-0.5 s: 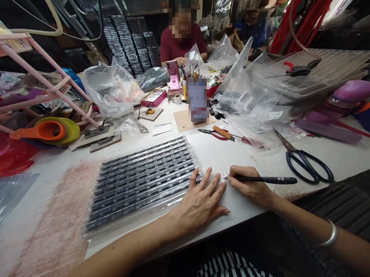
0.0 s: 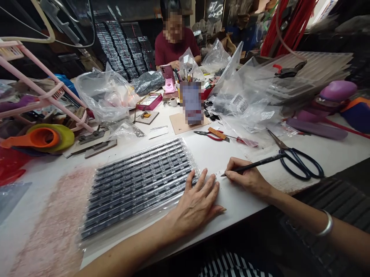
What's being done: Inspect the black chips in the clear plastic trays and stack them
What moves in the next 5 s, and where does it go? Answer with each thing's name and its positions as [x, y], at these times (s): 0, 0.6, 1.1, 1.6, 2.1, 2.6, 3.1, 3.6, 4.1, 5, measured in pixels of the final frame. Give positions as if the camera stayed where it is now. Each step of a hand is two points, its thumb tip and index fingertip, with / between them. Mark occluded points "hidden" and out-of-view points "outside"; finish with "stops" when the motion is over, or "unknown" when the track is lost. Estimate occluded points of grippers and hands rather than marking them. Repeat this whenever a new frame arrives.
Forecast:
black pen: [254, 165] [252, 174] [256, 182] [255, 180] [255, 173] [256, 174] [255, 185] [249, 192] stops
right hand: [226, 172]/[231, 177] [225, 175]/[227, 180] [224, 174]/[222, 175] [223, 177]/[222, 179] [225, 171]/[223, 174] [224, 171]/[227, 177] [224, 173]/[220, 173] [223, 172]/[215, 169] stops

